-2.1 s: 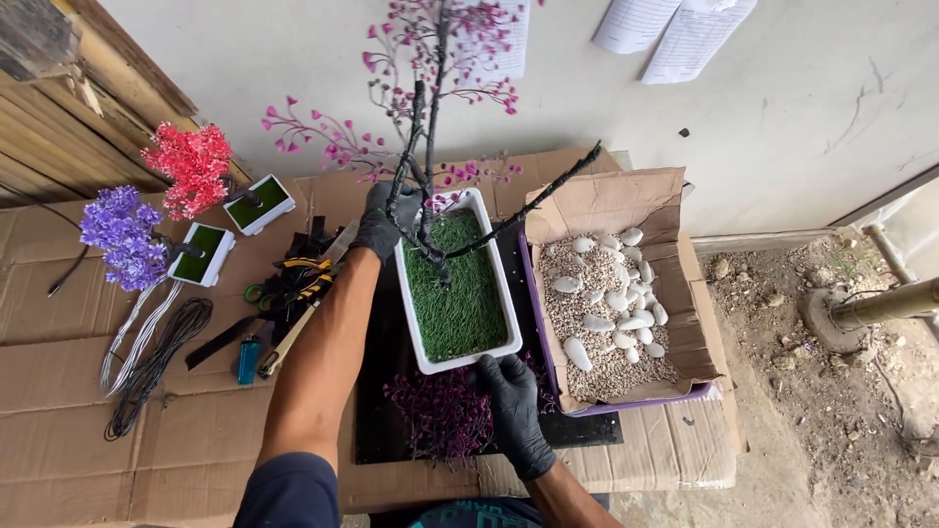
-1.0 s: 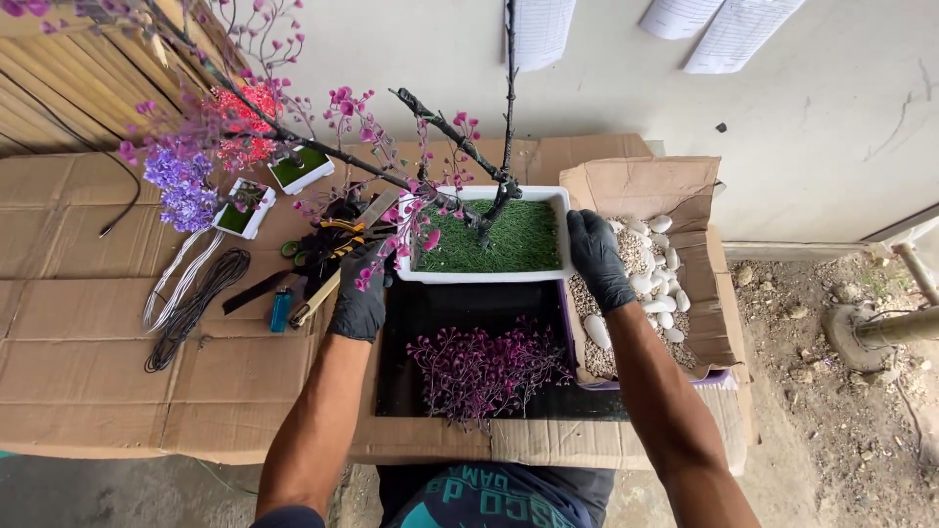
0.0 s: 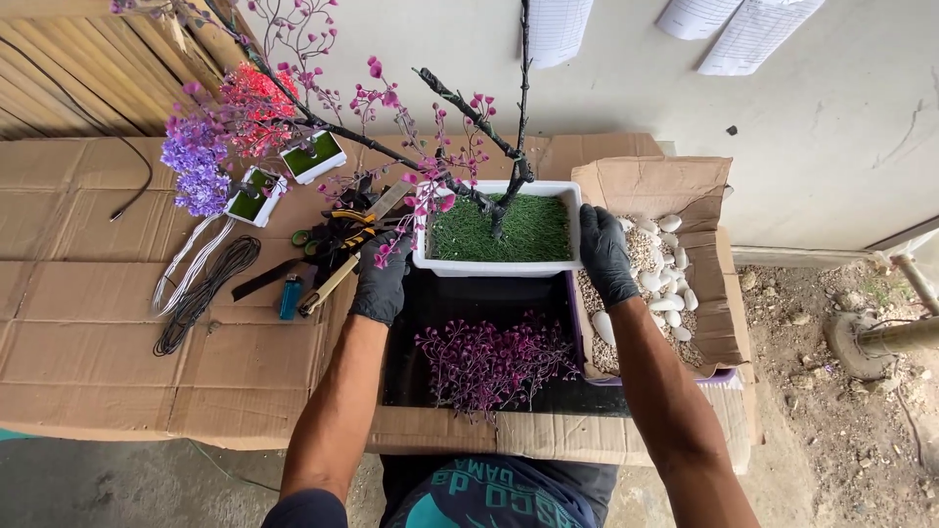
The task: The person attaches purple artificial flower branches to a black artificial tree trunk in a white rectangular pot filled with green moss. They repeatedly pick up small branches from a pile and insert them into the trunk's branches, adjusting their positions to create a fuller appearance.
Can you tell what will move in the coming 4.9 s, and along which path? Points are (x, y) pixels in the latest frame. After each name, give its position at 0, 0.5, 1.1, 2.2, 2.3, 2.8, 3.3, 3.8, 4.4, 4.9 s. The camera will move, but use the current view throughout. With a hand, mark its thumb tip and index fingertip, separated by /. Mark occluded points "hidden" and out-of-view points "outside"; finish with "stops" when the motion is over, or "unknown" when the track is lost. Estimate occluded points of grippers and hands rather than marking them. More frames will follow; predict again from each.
pile of purple flower sprigs: (491, 364) (491, 364) (481, 323) (481, 319) (481, 320) (476, 325) (472, 328) (481, 327) (490, 321) (490, 321)
small purple flower sprig: hidden hidden hidden hidden hidden hidden (515, 319) (524, 302) (506, 309) (503, 295)
left hand: (415, 235)/(409, 238) (468, 371)/(443, 317) (481, 366)/(470, 307) (438, 322)/(432, 315) (436, 319)/(431, 311) (422, 318)/(423, 307) (419, 309)/(417, 305) (465, 319)/(457, 302) (523, 305)/(519, 292) (475, 318)/(465, 297)
right hand: (584, 202)/(579, 215) (560, 338)/(561, 322) (501, 363)/(500, 329) (455, 386)/(464, 360) (465, 367)/(466, 353) (504, 346)/(491, 339) (541, 330)/(535, 318) (529, 309)/(531, 314) (523, 340)/(536, 304) (555, 290)/(558, 293)

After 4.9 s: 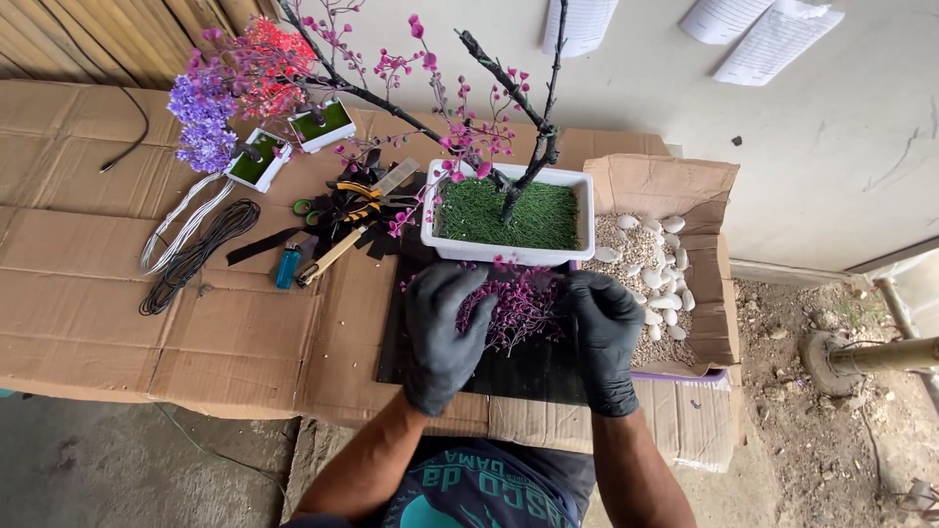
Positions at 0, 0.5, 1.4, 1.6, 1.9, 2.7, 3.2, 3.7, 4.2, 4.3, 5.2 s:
small purple flower sprig: (516, 273) (458, 231) (458, 170) stops
left hand: (490, 292)/(484, 268) (511, 257)/(509, 248) (480, 195)/(484, 186) (446, 193)/(449, 184) (457, 200)/(457, 182) (475, 181)/(465, 172) (481, 176)/(463, 170) (491, 166)/(474, 165) stops
right hand: (570, 271)/(572, 274) (520, 255)/(527, 258) (489, 199)/(502, 188) (506, 174)/(508, 169) (501, 172)/(501, 168) stops

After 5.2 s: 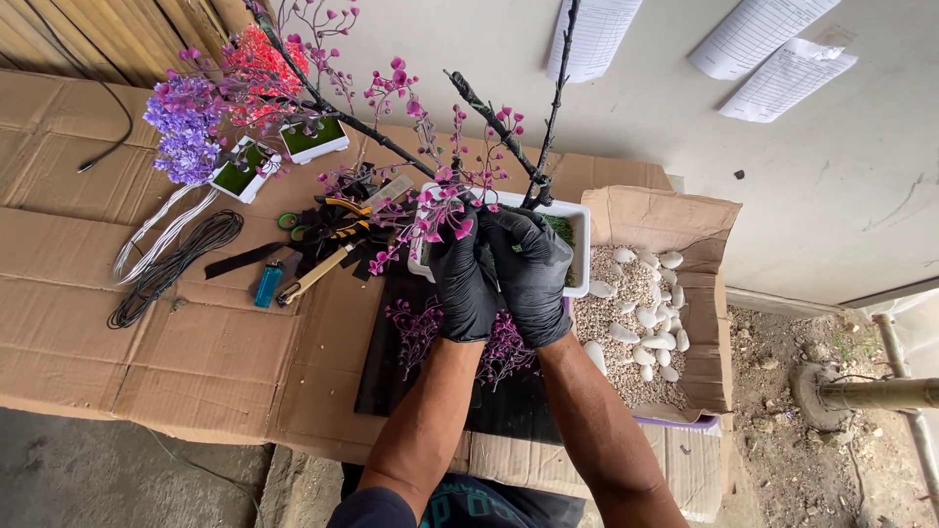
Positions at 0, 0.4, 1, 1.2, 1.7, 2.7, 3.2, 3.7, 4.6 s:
pile of purple flower sprigs: (491, 348) (491, 348) (491, 348) (491, 348) (491, 348) (491, 348) (491, 348) (475, 346) (464, 334)
left hand: (482, 201)/(459, 200) (463, 238)/(448, 229) (443, 227)/(460, 202) (439, 225)/(459, 199) (444, 213)/(464, 191) (412, 345)/(416, 328) (427, 370)/(386, 333) (463, 375)/(433, 337) (468, 385)/(475, 358)
right hand: (489, 214)/(492, 214) (488, 215)/(489, 207) (473, 212)/(480, 209) (479, 214)/(482, 206) (474, 205)/(482, 202) (488, 421)/(488, 407) (498, 420)/(505, 397) (502, 396)/(497, 384) (513, 385)/(523, 373)

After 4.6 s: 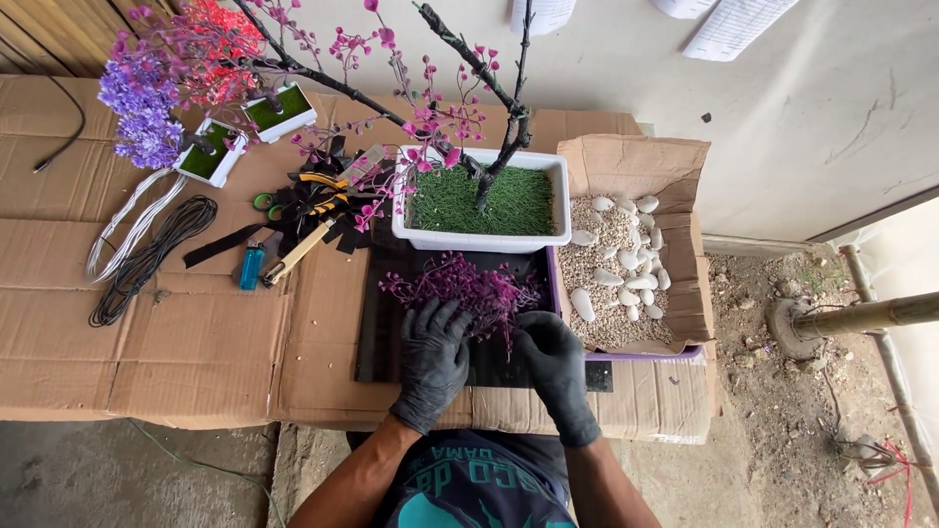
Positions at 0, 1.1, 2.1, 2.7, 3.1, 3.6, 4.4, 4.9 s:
branching purple flower sprig: (506, 307) (517, 318) (509, 306) (518, 292) (507, 296) (491, 308) (509, 326) (473, 329)
left hand: (466, 341)/(471, 314) (516, 346)/(502, 319) (497, 309)/(492, 309) (483, 304)/(483, 290) (515, 338)/(520, 326) (508, 334)/(508, 330) (519, 365)/(514, 349) (516, 350)/(513, 346)
right hand: (510, 333)/(519, 320) (542, 351)/(546, 338) (508, 334)/(505, 332) (540, 341)/(540, 330) (530, 338)/(530, 325) (509, 338)/(511, 332) (508, 368)/(513, 365) (513, 357)/(518, 360)

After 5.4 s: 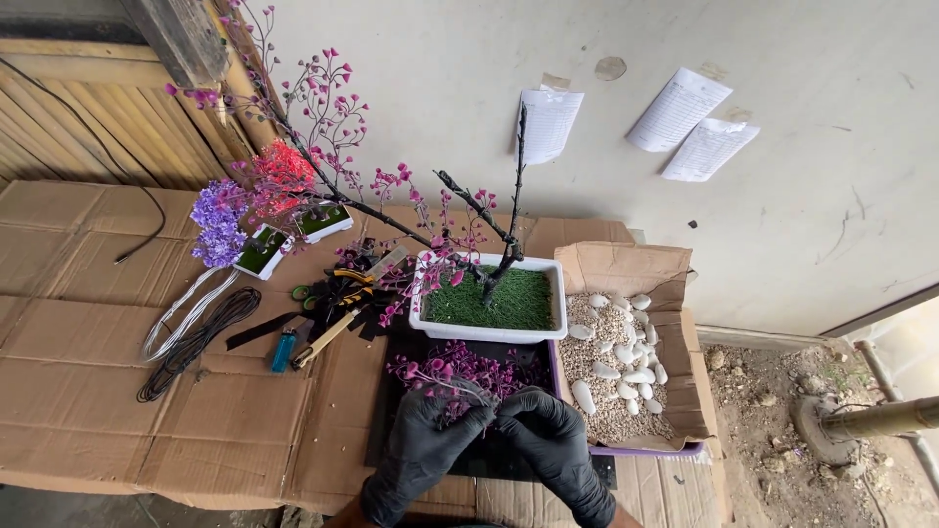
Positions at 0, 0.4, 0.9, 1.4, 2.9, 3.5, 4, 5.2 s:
branching purple flower sprig: (448, 384) (262, 303) (343, 67) (376, 99) (376, 123) (369, 127) (369, 132) (388, 165)
left hand: (489, 408)/(491, 400) (374, 304)/(377, 313) (404, 112)/(406, 104) (425, 144)/(426, 135) (434, 170)/(424, 157) (409, 149)/(410, 140) (404, 143)/(402, 142) (383, 403)/(376, 394)
right hand: (497, 420)/(503, 420) (514, 393)/(537, 405) (528, 211)/(525, 205) (466, 188)/(466, 180) (461, 191)/(459, 190) (475, 197)/(479, 189) (512, 217)/(510, 207) (492, 448)/(489, 432)

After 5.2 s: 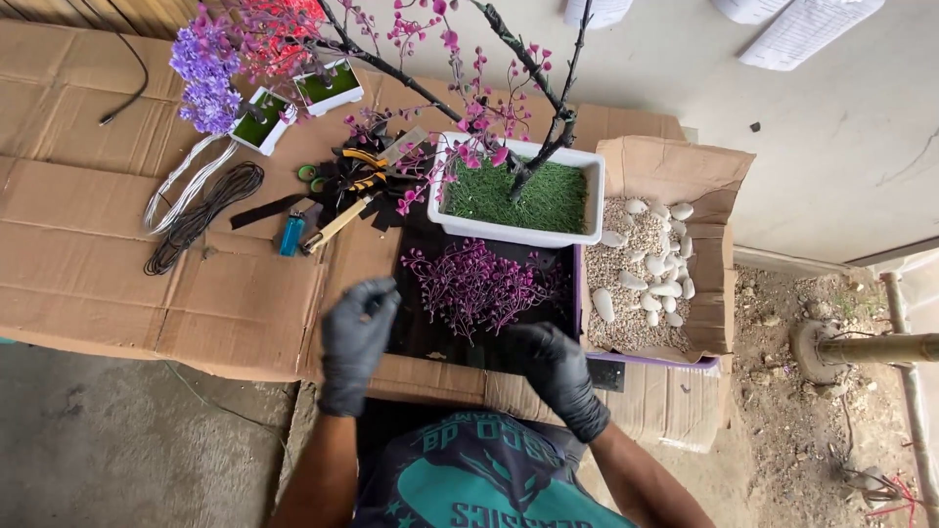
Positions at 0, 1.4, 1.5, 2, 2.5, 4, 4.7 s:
pile of purple flower sprigs: (477, 286) (489, 281) (491, 283) (496, 282) (498, 281) (504, 278) (509, 277)
small purple flower sprig: hidden hidden hidden hidden hidden (552, 279) (592, 208)
left hand: (397, 293)/(391, 284) (439, 272)/(439, 273) (436, 272)/(435, 272) (474, 289)/(455, 255) (484, 300)/(481, 268) (479, 253)/(479, 246) (501, 287)/(504, 248)
right hand: (508, 345)/(507, 330) (532, 313)/(541, 287) (540, 313)/(547, 283) (522, 322)/(523, 287) (542, 323)/(541, 280) (569, 305)/(580, 270) (598, 281)/(627, 244)

